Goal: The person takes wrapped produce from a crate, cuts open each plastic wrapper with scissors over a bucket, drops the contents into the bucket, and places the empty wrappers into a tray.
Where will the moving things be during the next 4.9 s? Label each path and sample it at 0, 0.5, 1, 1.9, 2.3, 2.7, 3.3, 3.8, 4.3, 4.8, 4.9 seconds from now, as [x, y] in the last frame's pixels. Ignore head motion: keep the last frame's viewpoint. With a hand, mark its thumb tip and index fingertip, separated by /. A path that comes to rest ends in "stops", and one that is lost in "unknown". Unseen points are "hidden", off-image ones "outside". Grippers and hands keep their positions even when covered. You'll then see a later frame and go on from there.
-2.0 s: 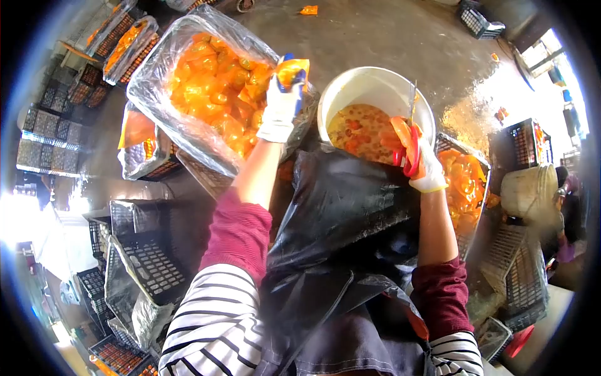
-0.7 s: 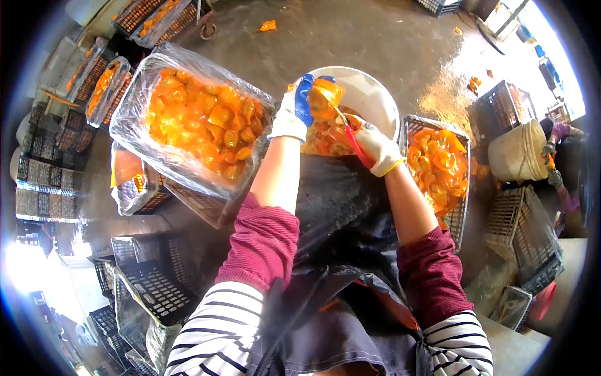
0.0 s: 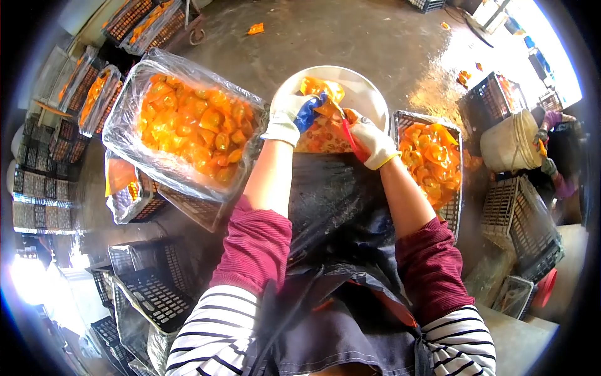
red-handled scissors: [345, 123] [346, 124] [348, 119] [347, 120] [349, 114] [347, 121] [348, 120] [342, 129] [345, 122] [363, 113] [376, 107]
orange plastic food packet: [322, 92] [327, 99] [329, 96] [324, 98] [328, 93] [312, 97] [311, 93] [303, 95] [294, 83] [317, 88] [322, 83]
left hand: [322, 94]/[318, 80] [325, 96]/[323, 95] [335, 103]/[325, 104] [315, 93]/[311, 90] [303, 77]/[314, 79] [295, 77]/[311, 78] [284, 66]/[303, 67] [276, 68]/[280, 66] [258, 70]/[275, 62] [299, 66]/[311, 69] [310, 61]/[319, 63]
right hand: [336, 121]/[333, 118] [340, 125]/[341, 120] [337, 123]/[341, 123] [337, 128]/[335, 130] [339, 118]/[336, 119] [336, 119]/[325, 130] [338, 129]/[331, 126] [331, 133]/[336, 131] [339, 126]/[341, 119] [354, 113]/[355, 109] [366, 109]/[364, 104]

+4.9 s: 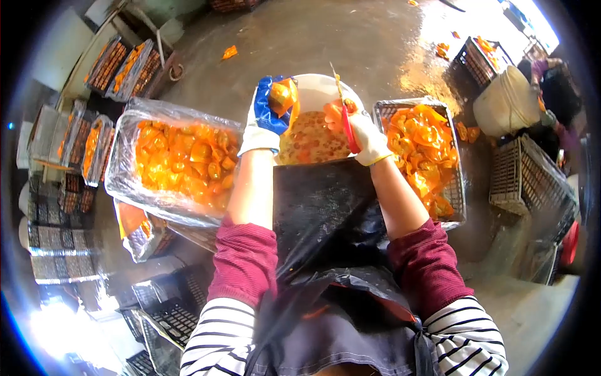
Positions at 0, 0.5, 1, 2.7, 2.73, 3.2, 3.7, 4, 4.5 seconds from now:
red-handled scissors: [343, 106] [403, 120] [447, 168] [431, 171] [432, 171] [472, 201] [486, 196] [453, 215] [454, 210]
orange plastic food packet: [285, 98] [390, 64] [446, 113] [392, 103] [393, 103] hidden hidden hidden hidden
left hand: [267, 80]/[278, 79] [402, 58]/[393, 39] [447, 86]/[450, 96] [390, 82]/[394, 84] [391, 82]/[395, 83] [387, 91]/[394, 81] [203, 146]/[206, 130] [210, 201]/[211, 186] [215, 204]/[216, 193]
right hand: [332, 112]/[332, 106] [410, 117]/[416, 108] [446, 166]/[443, 170] [428, 165]/[419, 166] [429, 165]/[420, 166] [468, 192]/[466, 190] [480, 189]/[478, 187] [449, 212]/[450, 213] [451, 215]/[454, 219]

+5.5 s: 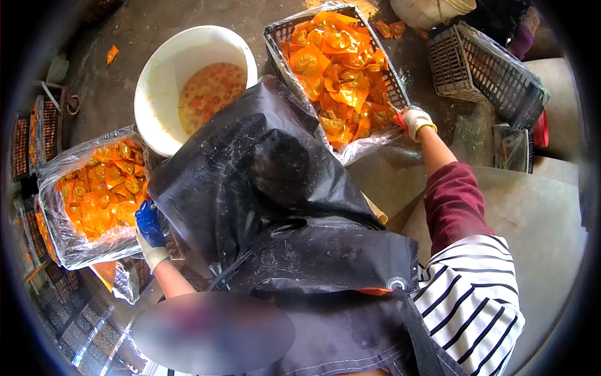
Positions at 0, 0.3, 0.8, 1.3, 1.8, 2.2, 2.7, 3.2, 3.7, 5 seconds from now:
red-handled scissors: [398, 115] [390, 102] [392, 106] [372, 94] [344, 84] [359, 86] [211, 60] [178, 97] [182, 93] [193, 85]
orange plastic food packet: hidden hidden hidden hidden [107, 204] [114, 180] [121, 116] [119, 112] [156, 87] [162, 73]
left hand: [151, 219]/[147, 208] [150, 212]/[147, 203] [131, 218]/[133, 207] [140, 177]/[122, 182] [98, 215]/[100, 196] [106, 185]/[105, 177] [131, 115]/[114, 114] [99, 116]/[116, 108] [129, 85]/[140, 86] [151, 88]/[153, 78]
right hand: [397, 117]/[404, 119] [384, 103]/[388, 108] [385, 109]/[389, 106] [376, 99]/[376, 96] [344, 101]/[356, 92] [362, 94]/[361, 96] [199, 75]/[197, 58] [171, 107]/[167, 99] [178, 106]/[176, 98] [186, 95]/[182, 91]

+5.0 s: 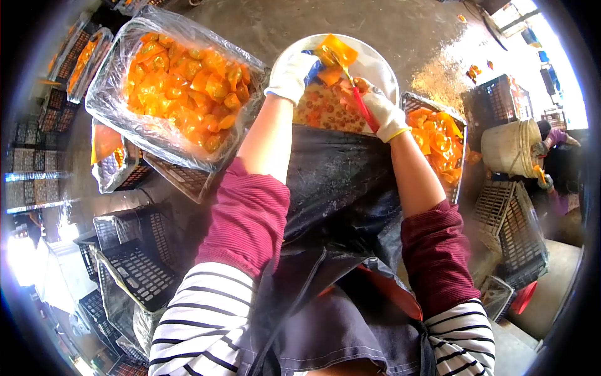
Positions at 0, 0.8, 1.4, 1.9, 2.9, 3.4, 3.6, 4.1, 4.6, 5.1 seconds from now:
red-handled scissors: [356, 92] [359, 81] [353, 89] [359, 87] [444, 223] [438, 215] [435, 212] [432, 212] [452, 199] [455, 186]
orange plastic food packet: [333, 57] [342, 56] [342, 62] [345, 55] hidden hidden hidden hidden hidden hidden
left hand: [318, 58]/[322, 52] [327, 51]/[327, 44] [327, 56]/[322, 54] [333, 64]/[329, 49] [323, 79]/[326, 79] [331, 89]/[331, 86] [333, 91]/[332, 86] [331, 92]/[331, 88] [358, 83]/[355, 78] [455, 156]/[438, 143]
right hand: [346, 93]/[342, 87] [349, 88]/[345, 89] [348, 91]/[345, 93] [364, 79]/[362, 72] [442, 229]/[444, 231] [441, 221]/[442, 223] [436, 218]/[437, 219] [433, 212]/[435, 217] [452, 201]/[453, 202] [457, 192]/[456, 192]

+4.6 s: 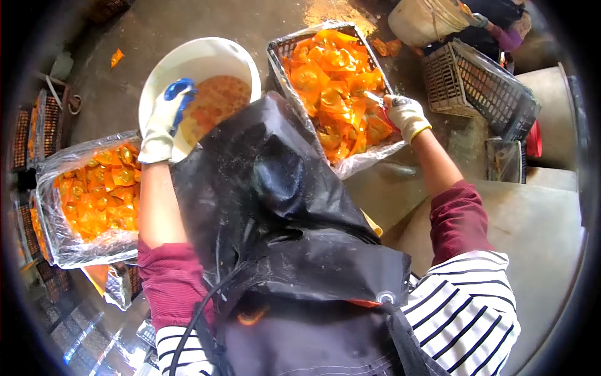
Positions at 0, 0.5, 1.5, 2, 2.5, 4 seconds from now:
red-handled scissors: [382, 104] [373, 92] [340, 86] [344, 96] [362, 99] [368, 117]
left hand: [191, 88]/[192, 83] [340, 67]/[317, 67] [311, 66]/[304, 81] [304, 68]/[302, 81] [303, 57]/[303, 72] [316, 62]/[319, 67]
right hand: [383, 107]/[387, 106] [379, 97]/[379, 96] [350, 87]/[350, 90] [344, 101]/[345, 92] [354, 104]/[357, 100] [377, 100]/[365, 96]

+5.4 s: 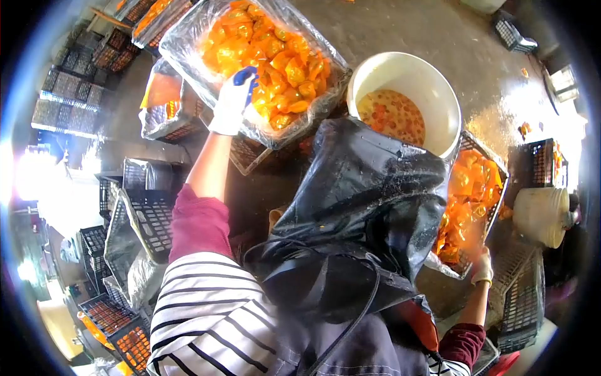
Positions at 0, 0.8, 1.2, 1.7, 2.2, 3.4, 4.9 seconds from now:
red-handled scissors: [477, 248] [439, 109] [411, 106] [445, 99] [439, 99] [424, 100] [422, 103]
orange plastic food packet: hidden [291, 79] [357, 42] [434, 90] [423, 87] [416, 52] [416, 73]
left hand: [254, 76]/[256, 72] [286, 74]/[288, 72] [347, 33]/[355, 27] [428, 76]/[431, 72] [415, 69]/[414, 69] [403, 51]/[406, 53] [409, 61]/[404, 63]
right hand: [477, 245]/[475, 244] [433, 108]/[427, 98] [405, 107]/[402, 96] [443, 95]/[428, 84] [430, 101]/[424, 95] [417, 101]/[414, 95] [414, 104]/[407, 103]

